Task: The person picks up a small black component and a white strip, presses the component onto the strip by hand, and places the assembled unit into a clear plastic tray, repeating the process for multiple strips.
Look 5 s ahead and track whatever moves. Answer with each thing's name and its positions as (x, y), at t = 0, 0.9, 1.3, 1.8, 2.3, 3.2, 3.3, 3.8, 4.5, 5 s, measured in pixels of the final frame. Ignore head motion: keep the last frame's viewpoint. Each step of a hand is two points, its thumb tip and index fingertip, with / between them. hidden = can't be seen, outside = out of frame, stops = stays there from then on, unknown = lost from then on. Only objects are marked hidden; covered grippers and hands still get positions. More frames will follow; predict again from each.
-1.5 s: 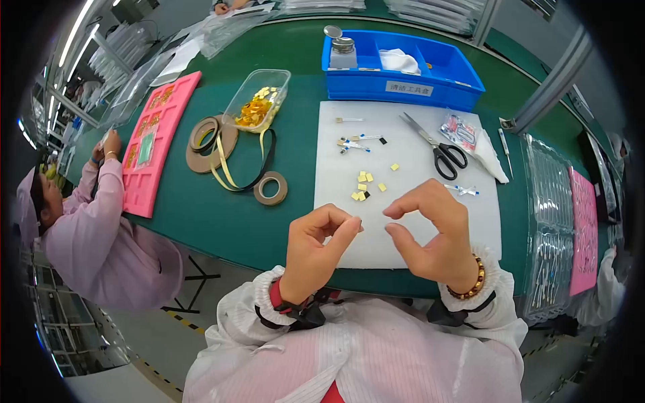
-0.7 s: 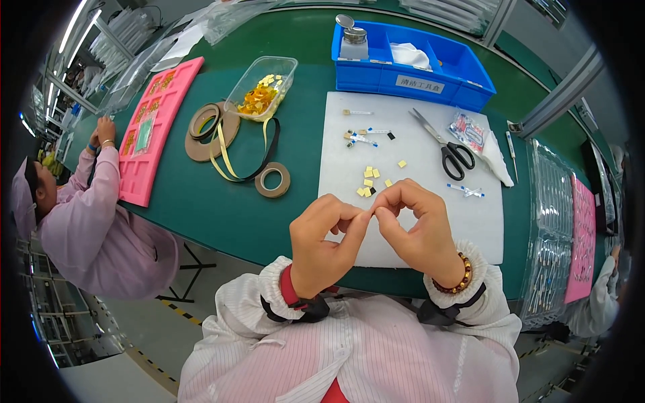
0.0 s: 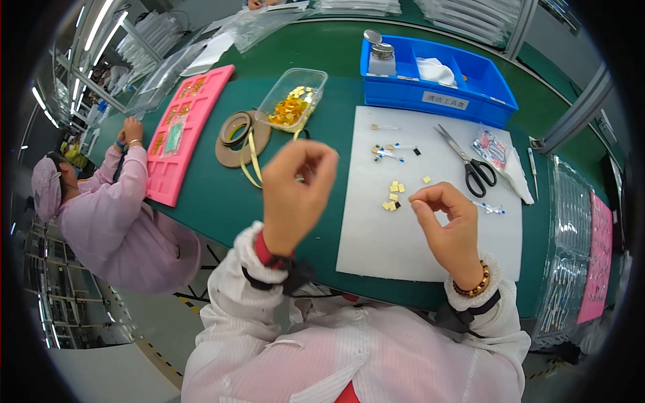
small black adhesive pad: (393, 196) (393, 196) (393, 196) (393, 196) (393, 196) (393, 196) (393, 196) (393, 196) (393, 196) (395, 211)
left hand: (330, 157)/(327, 158) (283, 118)/(281, 116) (286, 107)/(285, 105) (288, 117)/(287, 115) (272, 102)/(265, 110) (346, 246)/(350, 237) (346, 247)/(351, 237) (349, 244)/(350, 236) (376, 209)/(374, 203) (388, 216)/(387, 212)
right hand: (413, 206)/(413, 202) (418, 192)/(416, 191) (417, 194)/(415, 192) (418, 193)/(415, 191) (437, 182)/(435, 180) (411, 154)/(413, 151) (404, 147)/(406, 144) (409, 174)/(411, 170) (406, 214)/(407, 208) (402, 215)/(406, 210)

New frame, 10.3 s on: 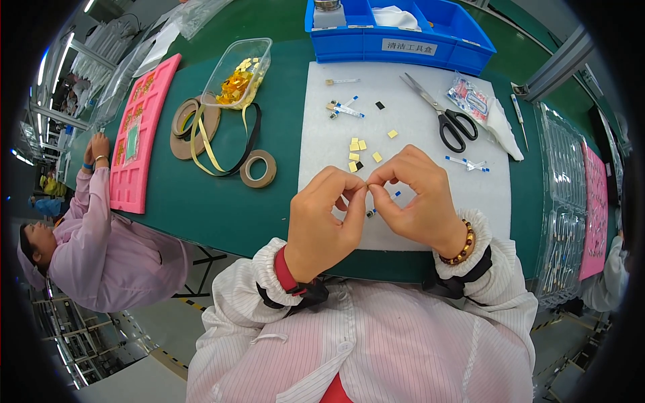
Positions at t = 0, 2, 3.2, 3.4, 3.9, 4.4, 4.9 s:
small black adhesive pad: (367, 185) (383, 182) (403, 159) (395, 154) (396, 159) (387, 171) (383, 194)
yellow backing paper scrap: hidden hidden (264, 101) (207, 84) (222, 89) hidden hidden
left hand: (361, 193)/(360, 190) (376, 193)/(375, 188) (261, 108)/(260, 112) (201, 87)/(200, 88) (217, 96)/(215, 95) (326, 151)/(327, 148) (372, 191)/(378, 204)
right hand: (379, 189)/(377, 186) (394, 188)/(395, 185) (413, 158)/(415, 160) (404, 156)/(406, 156) (405, 161)/(404, 157) (394, 169)/(394, 166) (388, 186)/(385, 183)

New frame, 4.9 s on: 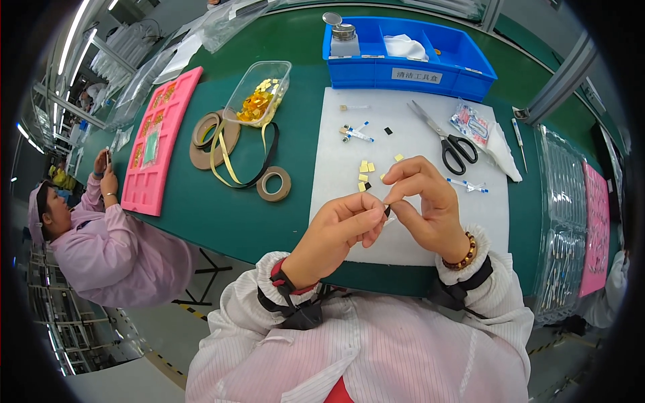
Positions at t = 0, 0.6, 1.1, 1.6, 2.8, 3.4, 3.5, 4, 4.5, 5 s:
small black adhesive pad: (387, 211) (389, 210) (387, 212) (379, 206) (379, 228) (380, 227) (381, 227) (384, 222) (384, 212) (381, 207)
left hand: (377, 207)/(382, 219) (383, 210)/(382, 219) (377, 217)/(378, 216) (368, 214)/(366, 213) (364, 252)/(376, 237) (364, 253)/(380, 230) (363, 255)/(378, 231) (379, 243)/(380, 229) (382, 222)/(374, 214) (378, 216)/(372, 211)
right hand: (391, 204)/(389, 201) (390, 203)/(389, 200) (393, 196)/(393, 193) (387, 206)/(391, 202) (390, 224)/(392, 220) (390, 225)/(394, 217) (386, 225)/(389, 210) (389, 212)/(395, 201) (393, 198)/(398, 192) (389, 196)/(395, 189)

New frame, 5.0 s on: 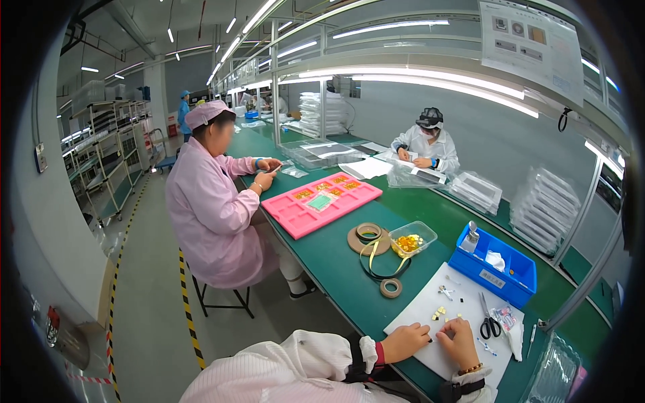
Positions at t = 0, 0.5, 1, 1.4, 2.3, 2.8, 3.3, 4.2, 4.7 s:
small black adhesive pad: (430, 341) (433, 332) (436, 322) (455, 319) (458, 317) (458, 318) (455, 313) (456, 321) (499, 343)
white flex strip with blue tip: hidden hidden (447, 317) (466, 315) (468, 312) (468, 312) (466, 306) (468, 315) (459, 312)
left hand: (424, 345)/(424, 340) (423, 342)/(423, 339) (432, 321)/(430, 321) (452, 318)/(451, 318) (454, 317)/(453, 318) (453, 318)/(453, 318) (450, 312)/(450, 313) (451, 319)/(451, 320) (446, 314)/(442, 322)
right hand: (438, 338)/(444, 335) (440, 331)/(443, 333) (456, 320)/(448, 326) (471, 319)/(462, 325) (478, 323)/(470, 324) (477, 324)/(469, 325) (466, 322)/(465, 321) (454, 325)/(457, 325) (454, 319)/(453, 314)

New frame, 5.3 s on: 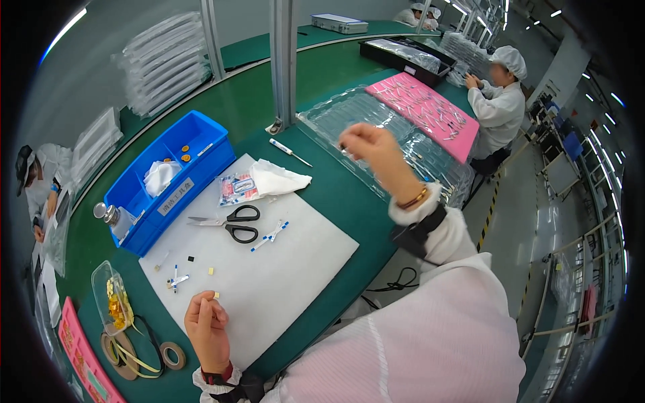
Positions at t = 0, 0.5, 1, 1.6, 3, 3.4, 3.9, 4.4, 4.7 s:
small black adhesive pad: (343, 147) (428, 145) hidden hidden hidden hidden hidden hidden hidden
white flex strip with blue tip: (344, 148) (428, 139) hidden hidden hidden hidden hidden hidden hidden
white flex strip with blue tip: (179, 280) (179, 280) (179, 280) (179, 280) (179, 280) (179, 280) (174, 280) (219, 277) (232, 276)
left hand: (203, 299)/(212, 293) (201, 299)/(213, 297) (202, 301)/(214, 299) (211, 301)/(222, 299) (177, 330)/(179, 330) (193, 302)/(191, 300) (176, 284)/(171, 282) (214, 291)/(213, 290) (216, 288)/(226, 287)
right hand: (345, 139)/(340, 140) (426, 141)/(428, 142) (424, 145)/(428, 146) (426, 152)/(429, 150) (239, 287)/(243, 287) (242, 293)/(245, 292) (240, 292)/(244, 291) (231, 285)/(226, 279) (231, 280)/(231, 280)

